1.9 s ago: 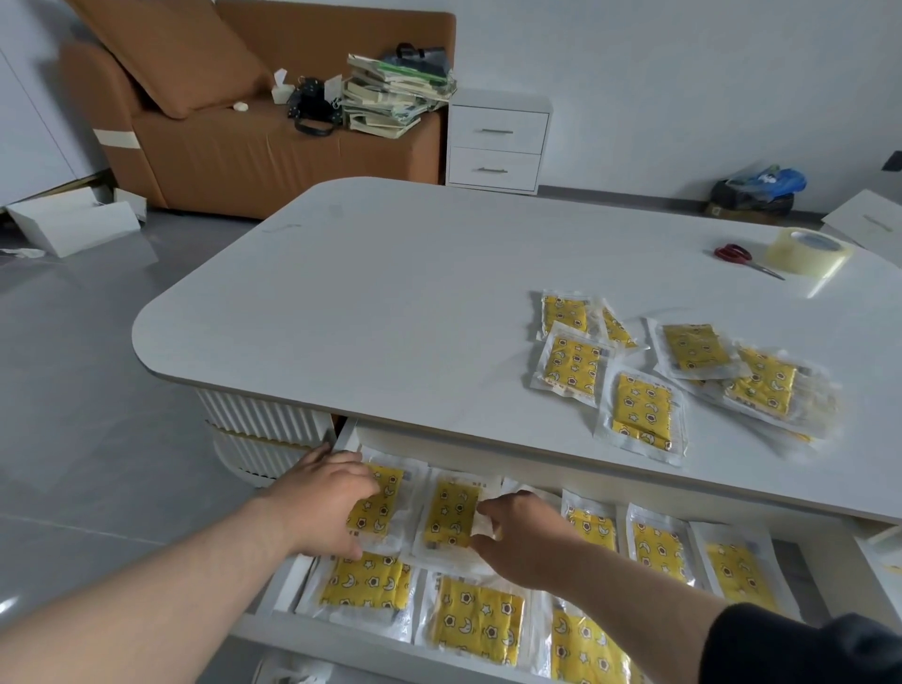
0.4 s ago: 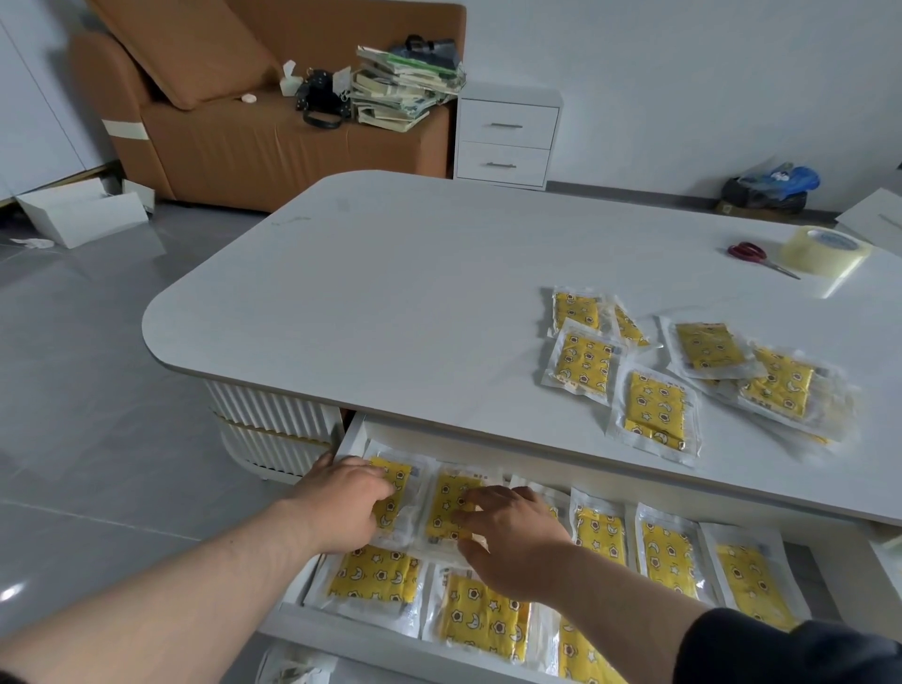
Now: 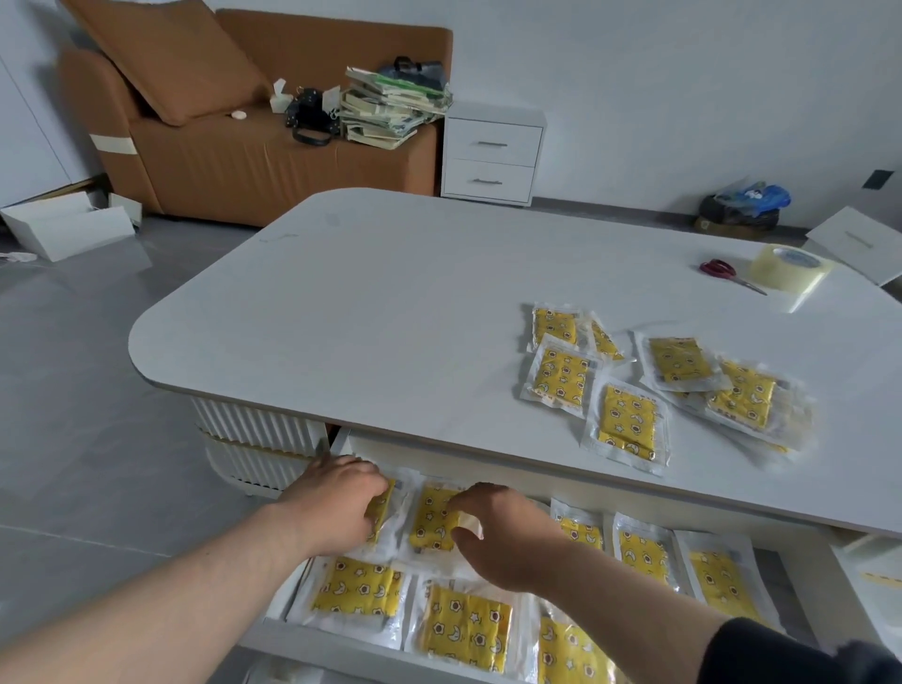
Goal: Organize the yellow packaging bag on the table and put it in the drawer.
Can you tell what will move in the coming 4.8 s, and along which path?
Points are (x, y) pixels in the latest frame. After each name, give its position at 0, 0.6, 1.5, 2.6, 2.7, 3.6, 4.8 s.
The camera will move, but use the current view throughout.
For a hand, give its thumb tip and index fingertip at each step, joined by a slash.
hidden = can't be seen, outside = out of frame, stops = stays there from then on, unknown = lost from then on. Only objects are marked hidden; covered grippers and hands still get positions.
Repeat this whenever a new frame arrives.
yellow packet in clear wrapper: (560, 375) (560, 375) (561, 380) (524, 356) (522, 354) (553, 328) (537, 329)
yellow packet in clear wrapper: (627, 422) (627, 422) (627, 421) (645, 435) (647, 434) (653, 413) (658, 410)
left hand: (361, 512)/(371, 514) (522, 418)/(522, 426) (572, 389)/(533, 382) (531, 370)/(526, 360) (530, 369)/(523, 360) (566, 331)/(542, 326) (551, 337)/(548, 328)
right hand: (452, 522)/(441, 498) (677, 438)/(656, 425) (650, 418)/(629, 396) (640, 430)/(676, 408) (643, 428)/(675, 402) (648, 417)/(654, 406) (654, 412)/(660, 402)

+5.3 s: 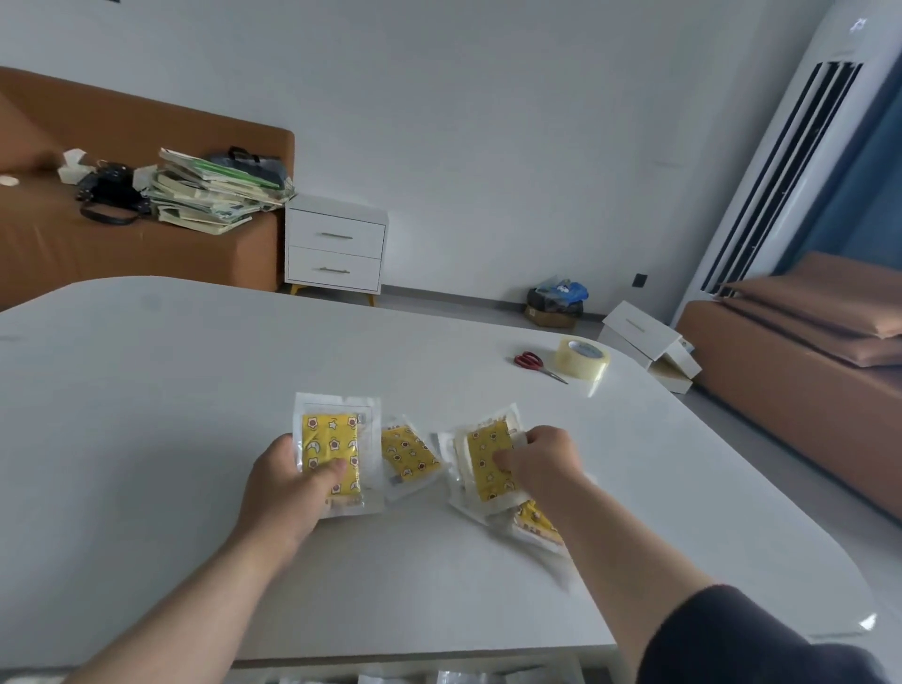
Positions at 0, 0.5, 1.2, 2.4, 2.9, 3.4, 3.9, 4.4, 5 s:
yellow packet in clear wrapper: (330, 453) (328, 451) (322, 452) outside outside outside outside outside outside
yellow packet in clear wrapper: (492, 458) (472, 463) (517, 423) outside outside outside outside outside outside
yellow packet in clear wrapper: (350, 456) (347, 454) (341, 453) outside outside hidden hidden hidden hidden
yellow packet in clear wrapper: (468, 464) (461, 465) (498, 427) outside hidden hidden hidden hidden hidden
left hand: (341, 461)/(338, 451) (340, 461)/(337, 450) (335, 458)/(334, 447) outside outside outside outside outside outside
right hand: (500, 455)/(510, 453) (481, 457)/(493, 459) (510, 420)/(516, 413) outside outside outside outside outside outside

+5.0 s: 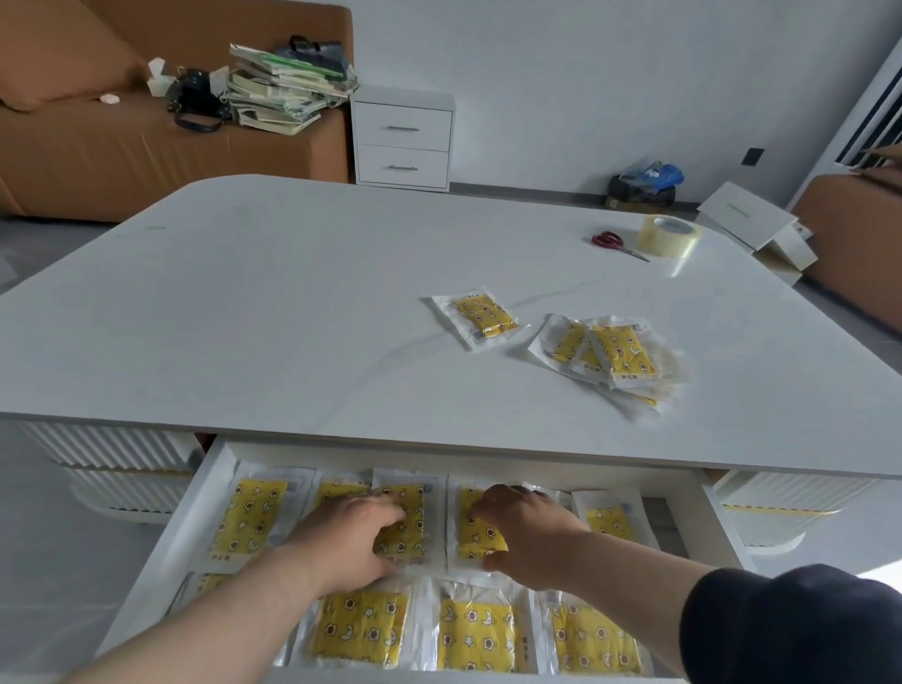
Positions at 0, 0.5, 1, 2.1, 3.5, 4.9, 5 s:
yellow packet in clear wrapper: (402, 520) (404, 521) (406, 523) (398, 539) hidden hidden hidden
left hand: (403, 555)/(415, 494) (405, 531)/(416, 489) (400, 530)/(418, 499) (459, 466)/(459, 440) (491, 305)/(455, 318) (504, 331)/(477, 316) (497, 331)/(479, 316)
right hand: (479, 553)/(463, 501) (484, 522)/(470, 484) (481, 529)/(461, 502) (519, 460)/(506, 452) (622, 350)/(618, 336) (614, 350)/(657, 359) (613, 351)/(656, 359)

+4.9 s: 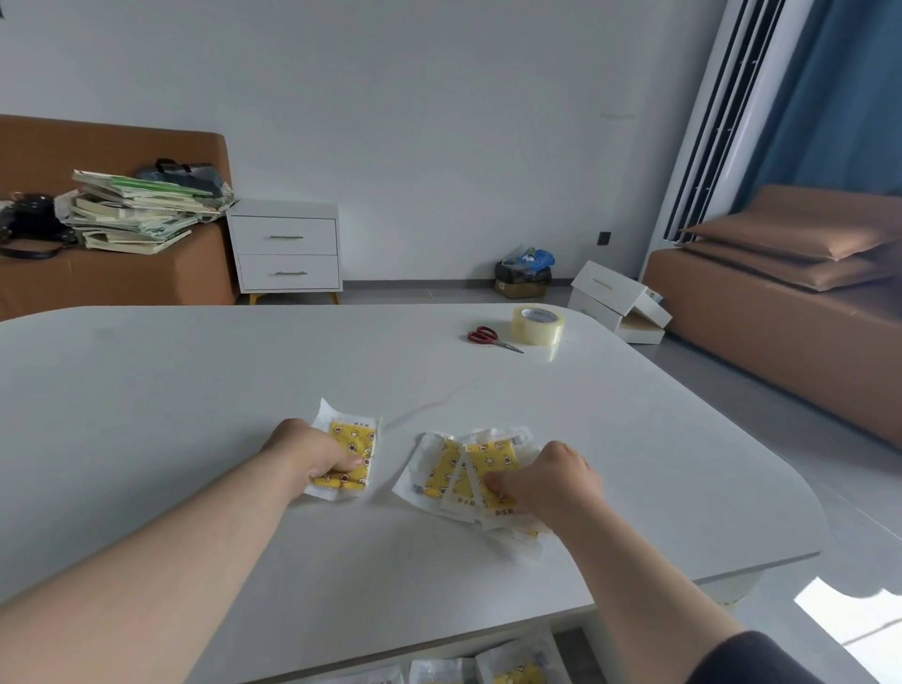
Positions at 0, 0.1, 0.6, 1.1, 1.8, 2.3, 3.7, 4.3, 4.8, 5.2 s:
yellow packet in clear wrapper: (345, 454) (343, 453) (341, 453) (408, 446) (429, 463) (388, 454) (364, 451) (305, 467) (50, 676) outside
yellow packet in clear wrapper: (498, 472) (497, 472) (517, 470) (550, 450) (561, 453) (556, 449) (489, 461) (500, 484) (484, 579) outside
yellow packet in clear wrapper: (438, 470) (438, 470) (438, 470) (438, 470) (442, 472) (420, 461) (399, 448) (349, 457) (173, 641) outside
yellow packet in clear wrapper: (465, 481) (465, 481) (465, 481) (465, 481) (465, 481) (465, 481) (460, 467) (478, 493) (461, 585) outside
left hand: (368, 468)/(337, 452) (359, 470)/(338, 454) (354, 468)/(333, 454) (418, 456)/(406, 449) (439, 473)/(422, 465) (398, 460)/(394, 452) (376, 451)/(368, 446) (317, 469)/(320, 454) (88, 683)/(115, 622) outside
right hand: (487, 472)/(533, 475) (487, 473)/(532, 474) (507, 469)/(537, 466) (542, 453)/(555, 450) (556, 454)/(566, 451) (555, 452)/(562, 445) (492, 470)/(493, 462) (511, 496)/(502, 478) (494, 585)/(473, 556) outside

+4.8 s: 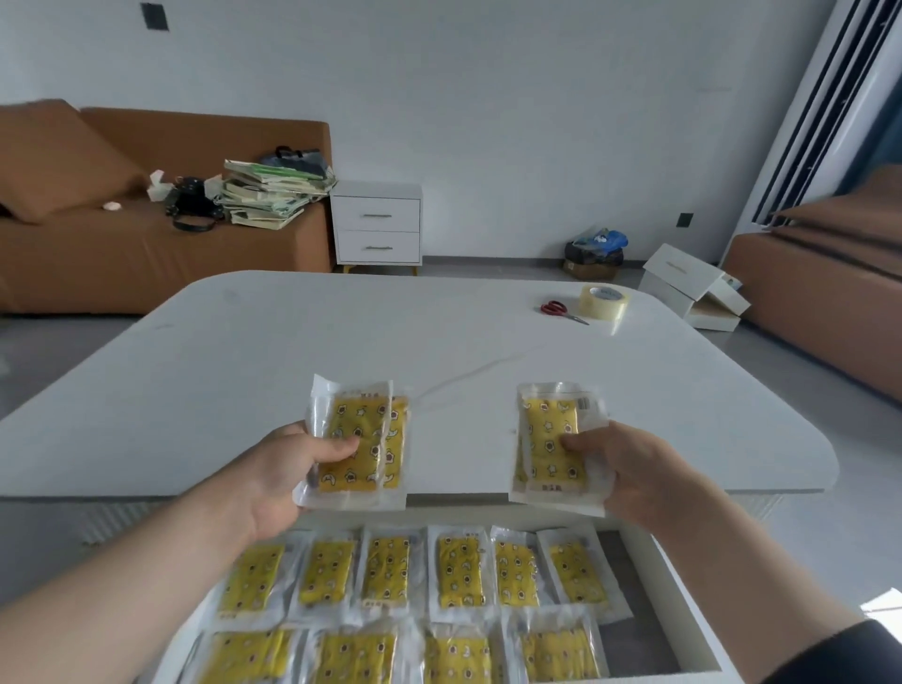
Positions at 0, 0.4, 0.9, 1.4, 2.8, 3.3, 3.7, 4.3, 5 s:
yellow packet in clear wrapper: (351, 441) (392, 582) (455, 634) (457, 661) (455, 662) (455, 662) (455, 662) (457, 656) hidden
yellow packet in clear wrapper: (555, 441) (552, 545) (583, 636) (562, 665) (558, 668) (556, 667) (558, 670) (553, 654) (553, 654)
yellow packet in clear wrapper: (392, 444) (408, 608) (467, 655) hidden hidden hidden hidden hidden hidden
yellow packet in clear wrapper: (538, 451) (563, 572) (609, 634) (591, 659) (584, 662) (582, 659) (583, 664) (582, 652) hidden
left hand: (364, 449)/(358, 436) (396, 589)/(389, 563) (461, 640)/(462, 614) (465, 645)/(474, 634) (470, 664)/(479, 627) (470, 647)/(470, 626) (466, 652)/(469, 629) (483, 578)/(477, 581) (466, 450)/(464, 458)
right hand: (560, 449)/(547, 437) (562, 551)/(539, 531) (580, 614)/(563, 592) (566, 634)/(541, 613) (542, 652)/(528, 626) (544, 644)/(528, 623) (540, 658)/(526, 626) (520, 587)/(509, 572) (581, 453)/(574, 459)

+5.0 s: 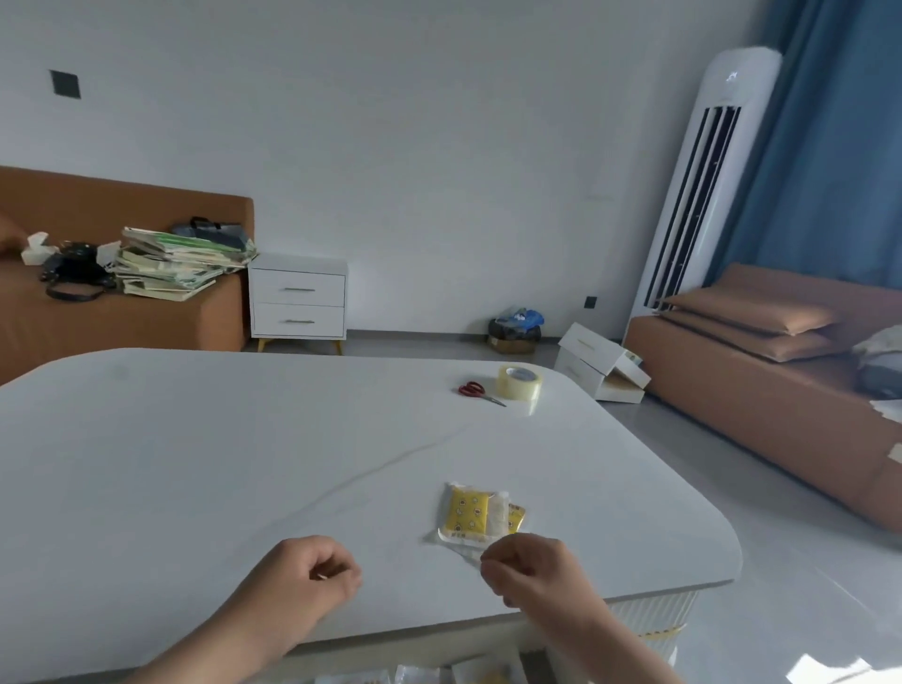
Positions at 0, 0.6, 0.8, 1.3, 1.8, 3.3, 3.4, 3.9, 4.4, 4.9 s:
pair of yellow packets: (478, 516) (489, 518) (491, 520) (498, 526) (470, 530) outside outside outside outside outside
left hand: (355, 580)/(351, 593) (488, 520)/(455, 501) (484, 530)/(452, 503) (495, 546)/(468, 516) (477, 547)/(469, 522) outside outside outside/(421, 671) outside outside
right hand: (488, 576)/(480, 584) (520, 514)/(513, 518) (530, 515)/(522, 517) (534, 529)/(528, 521) (539, 553)/(534, 544) (530, 569)/(522, 555) (529, 568)/(520, 556) (519, 576)/(513, 558) (504, 595)/(495, 578) (504, 600)/(494, 584)

